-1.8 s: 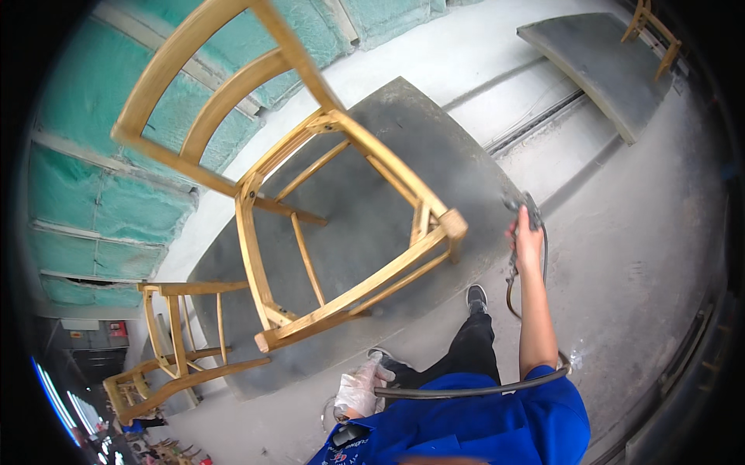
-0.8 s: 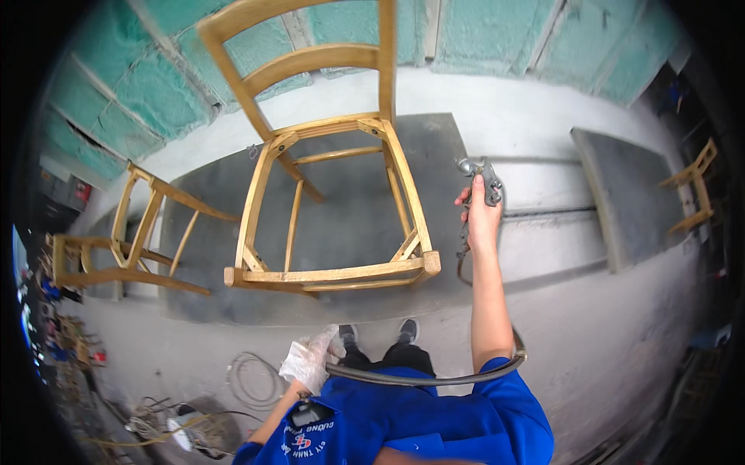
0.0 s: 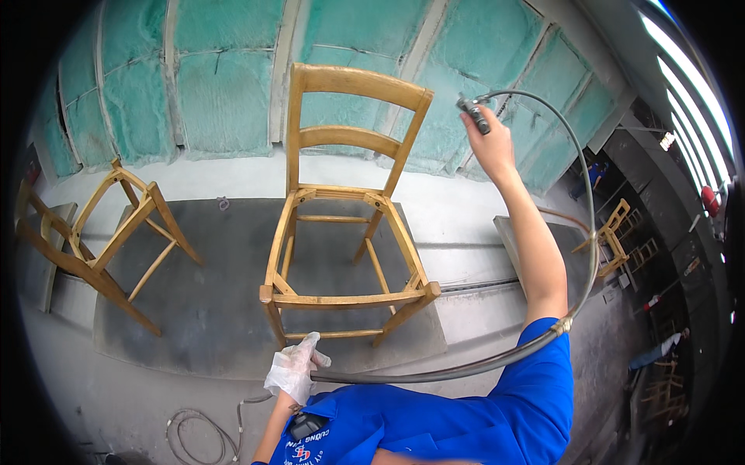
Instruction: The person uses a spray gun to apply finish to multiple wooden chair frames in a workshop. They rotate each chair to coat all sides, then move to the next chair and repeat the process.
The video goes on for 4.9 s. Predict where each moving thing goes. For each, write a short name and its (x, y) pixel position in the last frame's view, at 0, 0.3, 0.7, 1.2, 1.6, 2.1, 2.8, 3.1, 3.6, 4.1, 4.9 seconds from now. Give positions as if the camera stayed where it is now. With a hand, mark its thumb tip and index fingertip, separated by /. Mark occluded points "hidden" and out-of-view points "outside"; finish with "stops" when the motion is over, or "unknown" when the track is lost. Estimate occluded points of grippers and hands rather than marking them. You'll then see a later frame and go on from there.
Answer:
metal spray gun: (474, 113) (471, 71) (400, 34) (456, 75) (361, 42) (319, 156) (419, 122) (399, 152) (330, 208) (460, 268) (380, 202)
gray spray gun hoses: (483, 366) (468, 365) (448, 367) (456, 384) (442, 347) (436, 349) (412, 409) (410, 385) (442, 424) outside outside
left hand: (315, 336)/(320, 368) (288, 339)/(302, 357) (262, 340)/(280, 359) (265, 332)/(280, 357) (269, 335)/(284, 361) (254, 342)/(271, 360) (228, 336)/(243, 365) (237, 344)/(247, 370) (265, 380)/(278, 409) (329, 409)/(329, 435) (209, 393)/(223, 403)
right hand: (465, 116)/(475, 107) (455, 62)/(454, 76) (384, 30)/(386, 49) (436, 68)/(444, 79) (347, 52)/(355, 49) (310, 165)/(316, 162) (403, 125)/(409, 133) (383, 157)/(393, 168) (319, 216)/(337, 229) (448, 276)/(460, 290) (368, 212)/(380, 195)

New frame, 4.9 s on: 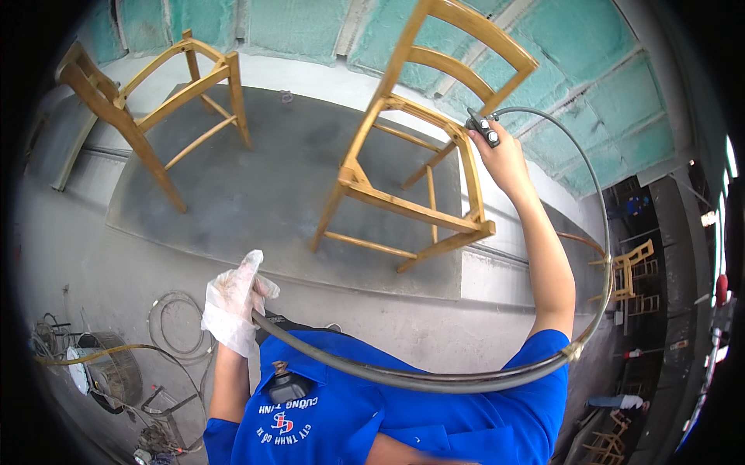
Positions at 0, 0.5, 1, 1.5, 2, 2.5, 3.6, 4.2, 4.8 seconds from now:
metal spray gun: (482, 128) (346, 92) (322, 116) outside (328, 81) (312, 143) (296, 238) (371, 265) (418, 277)
gray spray gun hoses: (466, 382) (297, 281) (249, 265) (181, 237) (224, 223) (256, 212) (175, 395) (234, 413) (276, 363)
left hand: (255, 261)/(265, 276) (153, 201)/(164, 209) (135, 206)/(141, 227) (155, 170)/(155, 196) (145, 182)/(145, 205) (152, 193)/(159, 207) (158, 179)/(155, 204) (175, 193)/(177, 225) (190, 213)/(185, 249)
right hand: (471, 131)/(481, 123) (335, 96)/(353, 96) (314, 120)/(330, 123) (373, 1)/outside (321, 85)/(337, 81) (303, 147)/(323, 150) (297, 254)/(307, 231) (372, 279)/(382, 263) (414, 271)/(423, 276)

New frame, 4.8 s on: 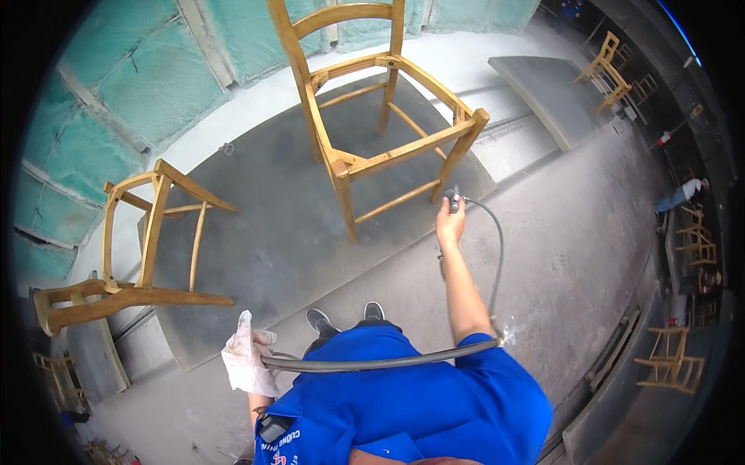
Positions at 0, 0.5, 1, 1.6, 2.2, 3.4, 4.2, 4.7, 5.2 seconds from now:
metal spray gun: (453, 200) (437, 183) (397, 243) (330, 267) (337, 251) (270, 183) (229, 138) (226, 132) (271, 180)
gray spray gun hoses: (402, 362) (400, 344) (344, 323) (288, 352) (294, 365) (292, 304) (257, 252) (257, 259) (295, 290)
wooden chair frame: (142, 262) (142, 262) (142, 262) (150, 247) (148, 238) (159, 167) (157, 162) (154, 161) (157, 167)
left hand: (242, 315)/(262, 342) (249, 320)/(262, 343) (198, 310)/(219, 306) (131, 270)/(137, 255) (129, 235)/(147, 235) (177, 286)/(183, 298) (185, 290)/(191, 303) stops
right hand: (446, 198)/(456, 196) (433, 184)/(429, 186) (395, 244)/(393, 251) (326, 270)/(328, 276) (331, 255)/(332, 261) (271, 185)/(264, 195) (226, 143)/(223, 149) (219, 134)/(219, 138) (263, 181)/(265, 186)

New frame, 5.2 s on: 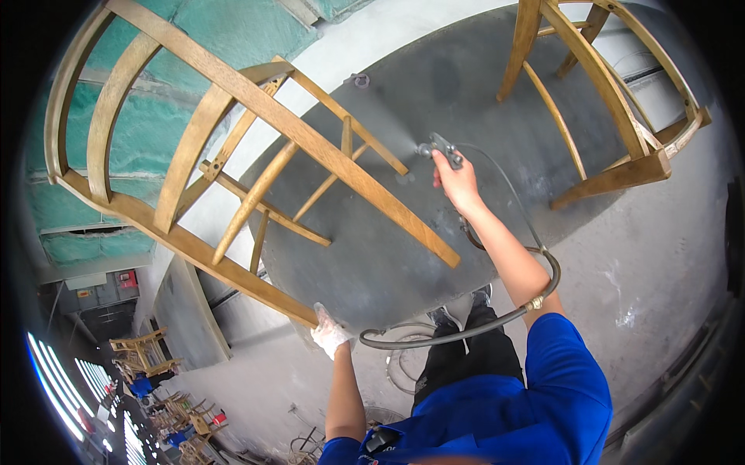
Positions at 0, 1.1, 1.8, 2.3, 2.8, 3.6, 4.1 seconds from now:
metal spray gun: (443, 150) (340, 245) (356, 258) (387, 215) (321, 204) (289, 198) (321, 160)
gray spray gun hoses: (495, 323) (435, 377) (448, 367) (447, 362) (419, 353) (404, 337) (402, 336)
wooden chair frame: (233, 145) (240, 159) (235, 163) (234, 152) (231, 143) (232, 124) (234, 122)
right hand: (433, 152)/(433, 158) (336, 249)/(335, 257) (348, 261)/(353, 257) (379, 220)/(390, 207) (315, 206)/(315, 211) (280, 205)/(285, 192) (315, 160)/(314, 168)

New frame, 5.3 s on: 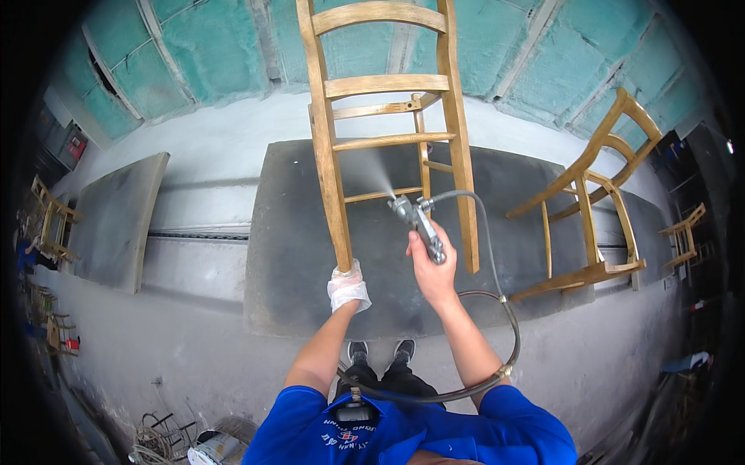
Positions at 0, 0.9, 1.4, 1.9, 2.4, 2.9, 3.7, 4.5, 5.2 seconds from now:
metal spray gun: (419, 223) (422, 163) (551, 149) (567, 129) (542, 278) (489, 373) (533, 383) (574, 176) (505, 200)
gray spray gun hoses: (471, 391) (469, 369) (487, 377) (481, 437) (430, 459) (406, 458) (417, 436) (514, 332) (486, 302)
wooden chair frame: (387, 99) (390, 105) (398, 119) (396, 133) (407, 161) (404, 183) (435, 199) stops
left hand: (356, 260)/(349, 266) (360, 271)/(353, 278) (364, 286)/(356, 292) (368, 297)/(363, 302) (373, 312)/(368, 312) (365, 313)/(361, 313) (379, 336)/(376, 340) (399, 327)/(391, 344) (399, 361)/(401, 370)
right hand: (410, 236)/(417, 221) (414, 170)/(411, 166) (541, 144)/(530, 150) (542, 133)/(531, 124) (532, 271)/(521, 278) (483, 369)/(481, 371) (537, 391)/(526, 379) (577, 180)/(564, 178) (505, 196)/(501, 198)

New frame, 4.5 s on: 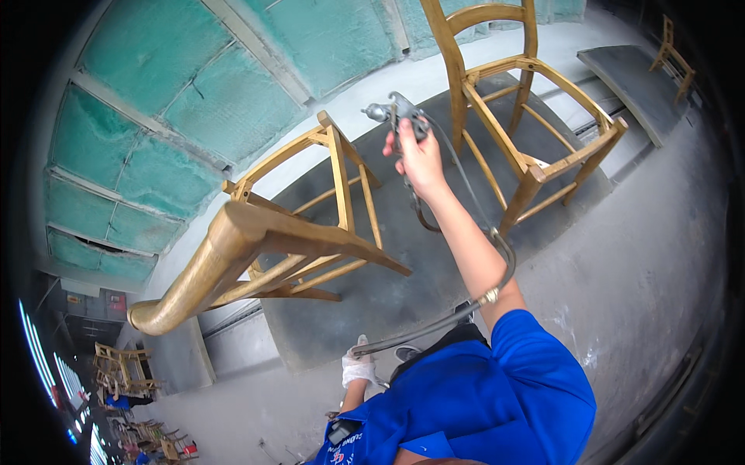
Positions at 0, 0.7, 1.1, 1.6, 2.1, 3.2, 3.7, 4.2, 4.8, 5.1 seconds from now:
metal spray gun: (403, 116) (420, 164) (414, 167) (448, 235) (408, 168) (448, 180) (455, 243) (473, 243) (512, 250) (317, 374)
gray spray gun hoses: (454, 316) (434, 286) (445, 315) (495, 379) (492, 350) (504, 362) (481, 366) (494, 382) (490, 408) (447, 444)
left hand: (364, 340)/(369, 355) (363, 373)/(371, 379) (353, 379)/(361, 387) (368, 369)/(375, 383) (361, 374)/(372, 386) (368, 371)/(382, 383) (372, 377)/(384, 390) (381, 376)/(390, 389) (382, 370)/(392, 383) (347, 413)/(363, 415)
right hand: (404, 121)/(396, 128) (415, 161)/(417, 163) (409, 171)/(411, 163) (446, 247)/(444, 226) (406, 180)/(404, 159) (445, 188)/(445, 165) (451, 244)/(451, 247) (477, 236)/(466, 247) (546, 244)/(495, 246) (327, 389)/(315, 380)

